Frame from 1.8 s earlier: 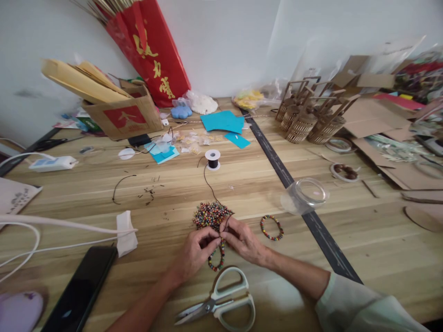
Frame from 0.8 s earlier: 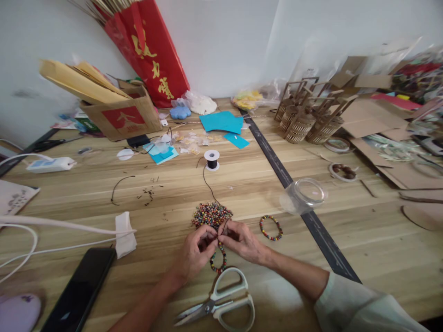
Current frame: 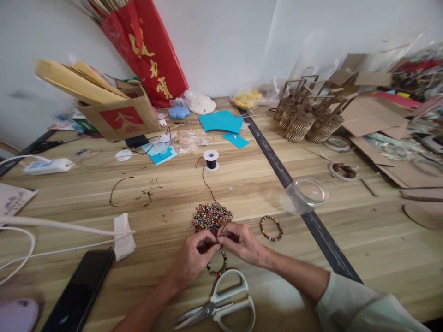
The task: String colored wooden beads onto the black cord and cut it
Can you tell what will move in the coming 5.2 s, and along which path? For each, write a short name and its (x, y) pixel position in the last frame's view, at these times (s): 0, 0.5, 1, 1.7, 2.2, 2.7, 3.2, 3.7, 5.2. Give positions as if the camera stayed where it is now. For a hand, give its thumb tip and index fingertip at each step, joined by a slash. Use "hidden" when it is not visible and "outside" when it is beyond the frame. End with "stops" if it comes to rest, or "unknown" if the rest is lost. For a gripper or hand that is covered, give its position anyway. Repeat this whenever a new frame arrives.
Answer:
right hand: (217, 239)/(220, 245) (216, 241)/(219, 247) (218, 241)/(221, 250) (219, 256)/(217, 247) (217, 250)/(218, 249) (220, 247)/(217, 249) (223, 246)/(222, 249) (224, 248)/(223, 248) (219, 247)/(219, 248)

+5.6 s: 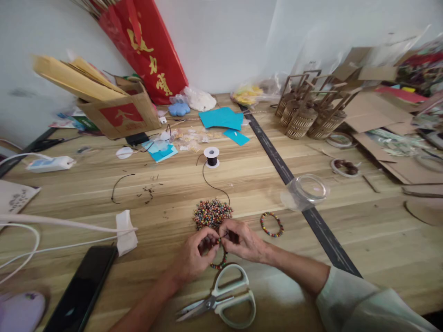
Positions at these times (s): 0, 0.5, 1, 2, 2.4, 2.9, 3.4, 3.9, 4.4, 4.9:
left hand: (214, 246)/(217, 243) (217, 245)/(221, 244) (217, 247)/(223, 246) (213, 243)/(216, 248) (214, 247)/(220, 252) (215, 247)/(220, 253) (216, 242)/(214, 244) (218, 243)/(216, 246) (214, 238)/(211, 242) (213, 240)/(211, 244)

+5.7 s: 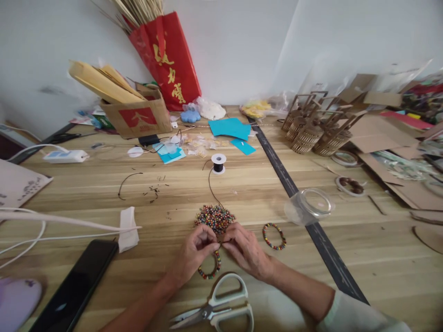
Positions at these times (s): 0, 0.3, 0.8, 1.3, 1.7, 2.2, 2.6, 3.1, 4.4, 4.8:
right hand: (225, 244)/(223, 246) (225, 246)/(221, 247) (225, 249)/(220, 244) (223, 249)/(219, 250) (224, 246)/(222, 251) (221, 255)/(219, 255) (223, 251)/(220, 254) (222, 248)/(221, 252) (223, 244)/(222, 249) (224, 242)/(224, 247)

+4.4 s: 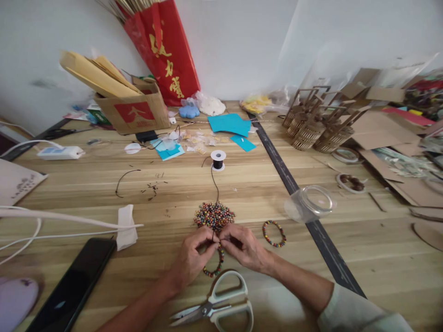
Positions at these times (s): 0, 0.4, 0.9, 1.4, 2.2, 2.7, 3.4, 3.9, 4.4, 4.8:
loop of colored beads on black cord: (213, 262) (214, 258) (216, 250) (213, 248) (214, 247) (216, 246) (215, 248) (217, 248) (216, 244) (213, 242)
left hand: (216, 243)/(218, 246) (215, 241)/(217, 245) (214, 240)/(215, 247) (215, 240)/(213, 244) (215, 240)/(215, 247) (217, 242)/(216, 247) (215, 242)/(215, 250) (215, 243)/(214, 254) (214, 238)/(211, 249) (213, 236)/(211, 244)
right hand: (223, 242)/(222, 246) (224, 240)/(224, 245) (227, 237)/(227, 241) (223, 240)/(222, 243) (224, 244)/(224, 249) (224, 243)/(223, 247) (223, 246)/(227, 252) (227, 249)/(230, 257) (225, 245)/(228, 252) (224, 237)/(226, 244)

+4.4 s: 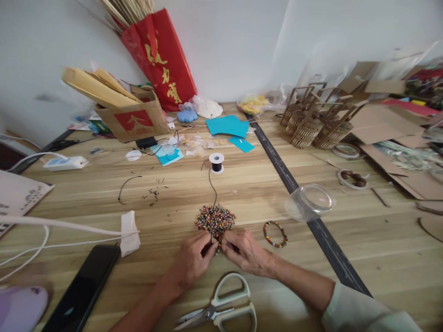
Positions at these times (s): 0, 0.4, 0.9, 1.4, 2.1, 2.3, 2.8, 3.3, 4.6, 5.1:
loop of colored beads on black cord: (217, 247) (214, 245) (213, 249) (211, 253) (204, 255) (204, 255) (206, 257) (217, 256) (219, 251) (218, 252)
left hand: (215, 241)/(212, 252) (213, 239)/(211, 247) (211, 242)/(210, 248) (216, 246)/(210, 253) (212, 240)/(207, 241) (212, 240)/(207, 241) (215, 238)/(208, 240) (225, 238)/(216, 240) (219, 244)/(221, 245) (219, 244)/(218, 245)
right hand: (225, 247)/(229, 254) (224, 240)/(226, 246) (222, 242)/(222, 248) (223, 245)/(221, 249) (224, 240)/(217, 241) (224, 240)/(218, 242) (225, 241)/(218, 241) (223, 238)/(223, 241) (224, 238)/(227, 242) (224, 237)/(227, 241)

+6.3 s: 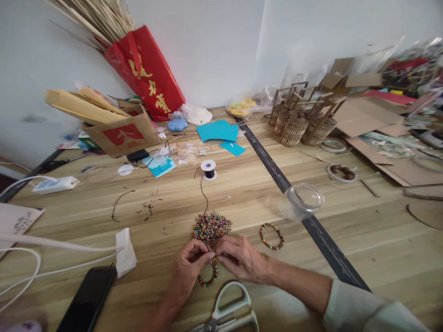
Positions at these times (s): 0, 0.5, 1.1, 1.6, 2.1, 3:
left hand: (213, 254)/(207, 257) (212, 259)/(214, 260) stops

